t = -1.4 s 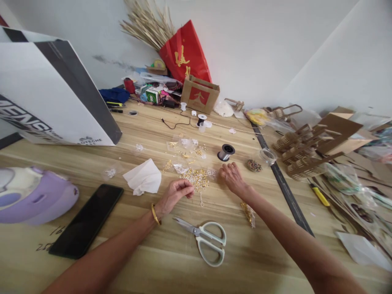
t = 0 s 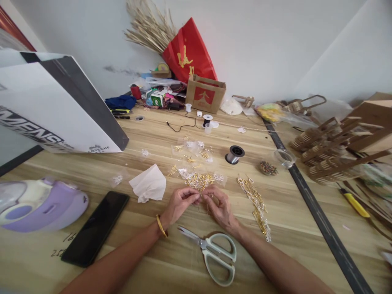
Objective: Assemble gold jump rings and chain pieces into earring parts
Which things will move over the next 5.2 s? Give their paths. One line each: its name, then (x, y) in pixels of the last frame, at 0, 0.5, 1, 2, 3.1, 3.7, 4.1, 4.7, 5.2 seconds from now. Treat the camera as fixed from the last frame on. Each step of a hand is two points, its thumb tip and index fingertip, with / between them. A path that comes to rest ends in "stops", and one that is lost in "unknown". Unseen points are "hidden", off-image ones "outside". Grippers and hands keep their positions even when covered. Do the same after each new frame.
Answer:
right hand: (205, 197)/(201, 198) (204, 201)/(197, 199) (202, 204)/(195, 193) (203, 197)/(197, 195) (201, 197)/(200, 200) (203, 196)/(202, 202) stops

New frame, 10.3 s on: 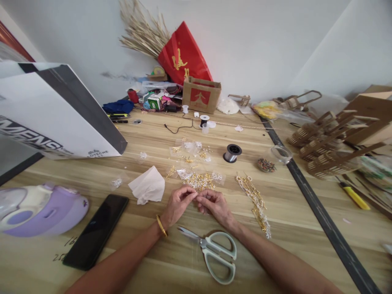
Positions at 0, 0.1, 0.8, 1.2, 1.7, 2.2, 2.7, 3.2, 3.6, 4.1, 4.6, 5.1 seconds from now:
right hand: (197, 198)/(198, 201) (197, 198)/(198, 201) (199, 198)/(199, 201) (198, 198)/(198, 202) (196, 201)/(197, 200) (197, 200)/(198, 199) (198, 198)/(199, 199) (198, 198)/(199, 199) (198, 199)/(198, 200) (198, 199)/(199, 201) (206, 193)/(206, 204) (201, 200)/(199, 198)

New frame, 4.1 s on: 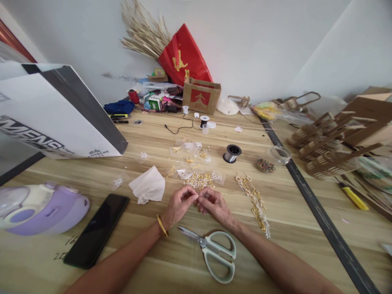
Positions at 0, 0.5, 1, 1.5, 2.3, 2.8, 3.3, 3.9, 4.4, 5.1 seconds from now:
short thin gold chain piece: hidden (205, 204) (205, 210) (205, 209) (209, 210) (211, 211) (225, 214) stops
left hand: (198, 196)/(196, 199) (198, 197)/(196, 200) (199, 198)/(196, 200) (202, 198)/(204, 195) (196, 192)/(194, 193) (198, 195)/(197, 193) (201, 197)/(200, 193) (202, 198)/(201, 194) (201, 197)/(200, 196) (201, 198)/(200, 198)
right hand: (198, 199)/(199, 200) (206, 193)/(206, 204) (201, 200)/(199, 197) (203, 197)/(201, 198) (209, 212)/(204, 212) (223, 219)/(219, 226) (232, 209)/(233, 214) (238, 196)/(234, 198) (230, 196)/(229, 199) (228, 196)/(221, 193)

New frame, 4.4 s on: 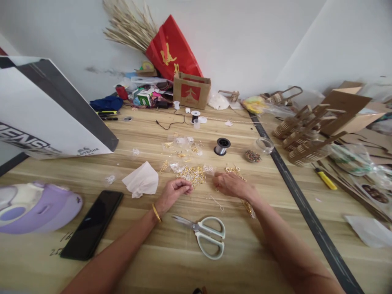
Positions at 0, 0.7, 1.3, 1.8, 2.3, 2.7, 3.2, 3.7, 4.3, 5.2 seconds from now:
right hand: (219, 186)/(219, 188) (217, 186)/(211, 183) (215, 202)/(215, 202) (218, 201)/(219, 205) (218, 202)/(219, 206) (218, 198)/(220, 204) (218, 194)/(225, 203) (218, 191)/(224, 203) (219, 191)/(218, 190) (216, 188)/(217, 191)

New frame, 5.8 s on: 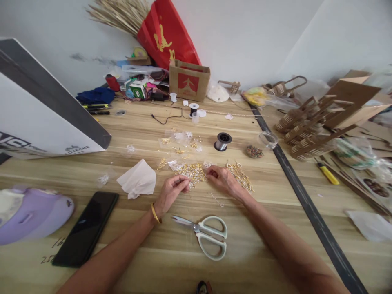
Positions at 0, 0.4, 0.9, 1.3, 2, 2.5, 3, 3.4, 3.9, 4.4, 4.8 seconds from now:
right hand: (209, 176)/(207, 176) (214, 187)/(213, 191) (213, 188)/(214, 191) (216, 186)/(217, 189) (214, 197)/(220, 198) (221, 195)/(222, 199) (223, 194)/(223, 197) (225, 194)/(225, 196) (216, 184)/(218, 187) (199, 196)/(191, 184) (197, 195)/(194, 194)

